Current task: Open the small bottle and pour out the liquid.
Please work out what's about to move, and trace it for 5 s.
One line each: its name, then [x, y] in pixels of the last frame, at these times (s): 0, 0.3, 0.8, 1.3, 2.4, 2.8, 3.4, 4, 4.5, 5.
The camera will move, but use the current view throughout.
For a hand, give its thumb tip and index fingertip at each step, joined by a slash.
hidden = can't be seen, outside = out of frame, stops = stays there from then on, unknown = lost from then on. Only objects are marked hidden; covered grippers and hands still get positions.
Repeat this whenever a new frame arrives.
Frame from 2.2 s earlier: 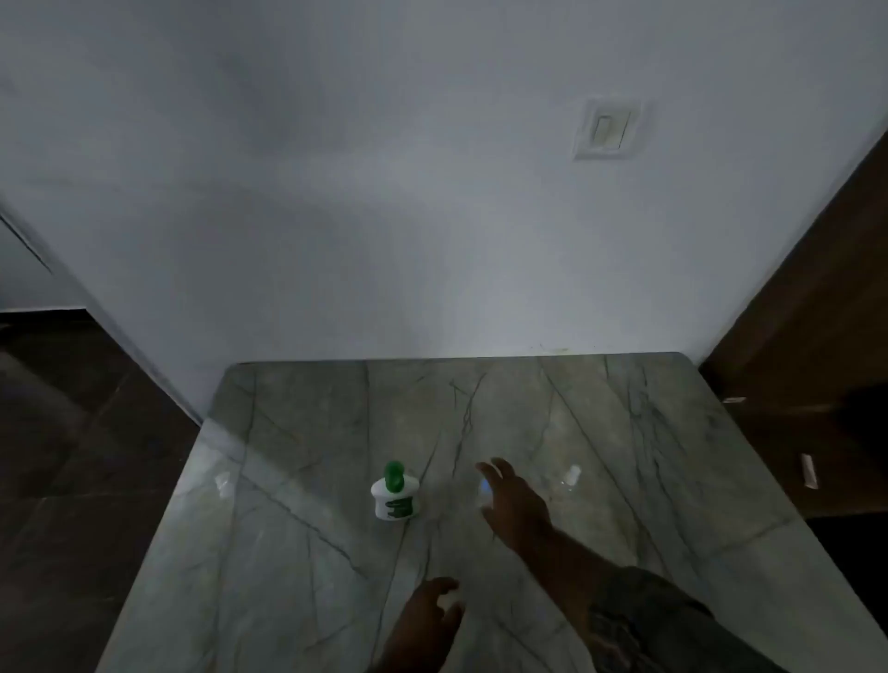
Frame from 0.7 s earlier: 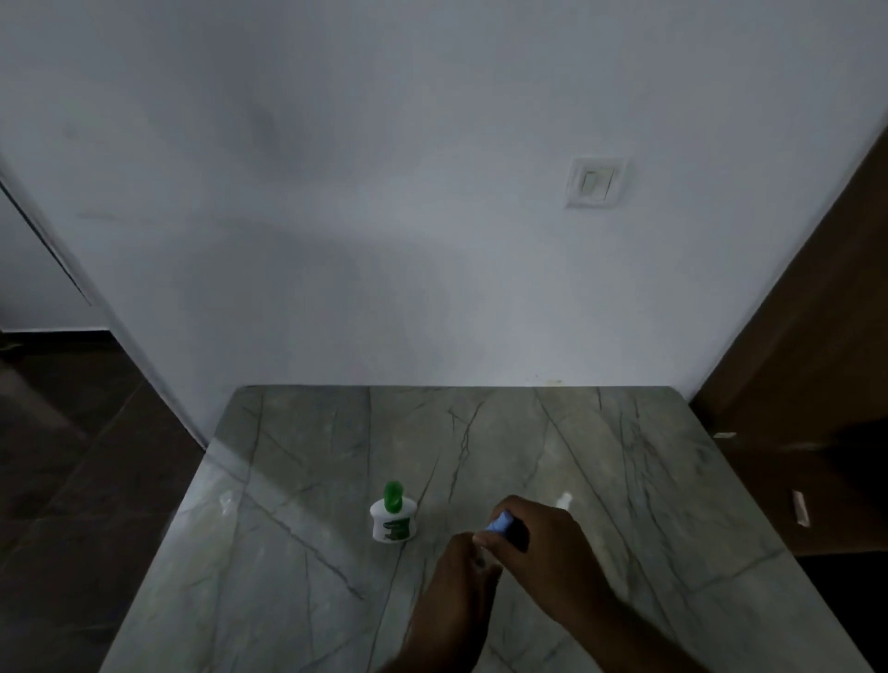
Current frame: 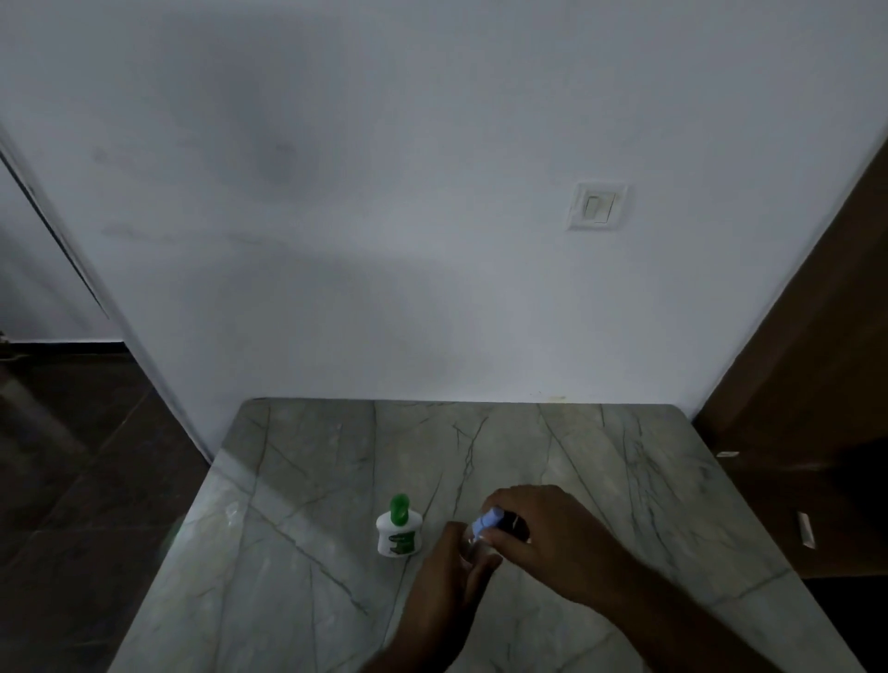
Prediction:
small clear plastic bottle: [472, 550] [473, 547] [469, 541] [468, 537] [450, 536] [424, 534] [397, 563] [398, 564] [393, 573] [394, 573]
blue spray cap with dip tube: [487, 522] [490, 514] [481, 514] [479, 507] [541, 467] [517, 510] [480, 549] [489, 547] [478, 541] [470, 539]
left hand: [498, 550]/[486, 537] [501, 548]/[489, 533] [494, 546]/[484, 537] [496, 544]/[485, 530] [472, 544]/[462, 539] [448, 534]/[445, 518] [420, 563]/[413, 568] [422, 559]/[412, 564] [416, 573]/[408, 570] [415, 575]/[408, 574]
right hand: [477, 527]/[476, 516] [465, 524]/[479, 501] [461, 518]/[470, 503] [459, 514]/[462, 485] [530, 475]/[534, 462] [517, 507]/[510, 509] [480, 551]/[488, 556] [488, 552]/[495, 551] [479, 548]/[485, 548] [467, 550]/[480, 535]

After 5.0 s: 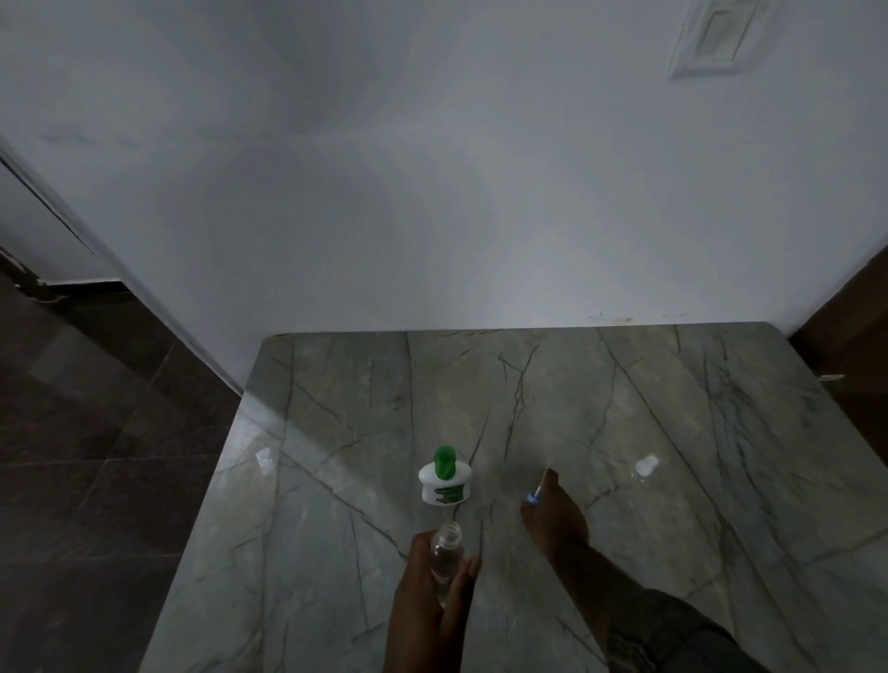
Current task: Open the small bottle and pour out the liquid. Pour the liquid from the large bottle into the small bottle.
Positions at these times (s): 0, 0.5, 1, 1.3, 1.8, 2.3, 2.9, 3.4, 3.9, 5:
small clear plastic bottle: [445, 554] [449, 549] [451, 554] [451, 553] [459, 549] [461, 537] [433, 499] stops
blue spray cap with dip tube: [531, 498] [529, 497] [564, 500] [585, 503] [622, 507] stops
left hand: [474, 565]/[464, 561] [477, 557]/[467, 553] [481, 558]/[472, 558] [482, 559]/[471, 557] [485, 554]/[476, 553] [487, 542]/[478, 543] [443, 492]/[445, 498] [452, 501]/[452, 502] stops
right hand: [524, 500]/[538, 483] [517, 504]/[540, 484] [523, 503]/[559, 461] [540, 516]/[563, 473] [552, 518]/[568, 479] [542, 509]/[556, 472] [440, 462]/[432, 444] [436, 468]/[434, 446] [444, 460]/[437, 449] [434, 469]/[433, 459]

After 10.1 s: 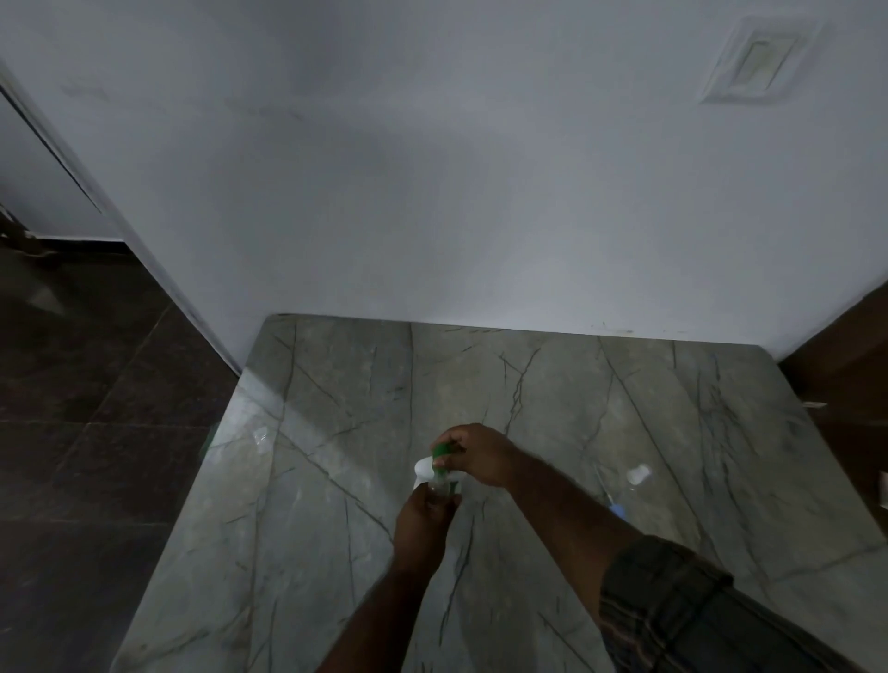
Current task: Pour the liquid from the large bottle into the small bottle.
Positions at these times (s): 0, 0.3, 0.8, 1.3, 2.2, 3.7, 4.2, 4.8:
right hand: [436, 462]/[435, 453] [436, 461]/[435, 453] [436, 461]/[436, 452] [436, 460]/[437, 450] [434, 461]/[437, 452] [435, 465]/[437, 452] [434, 464]/[439, 444] [434, 463]/[442, 437]

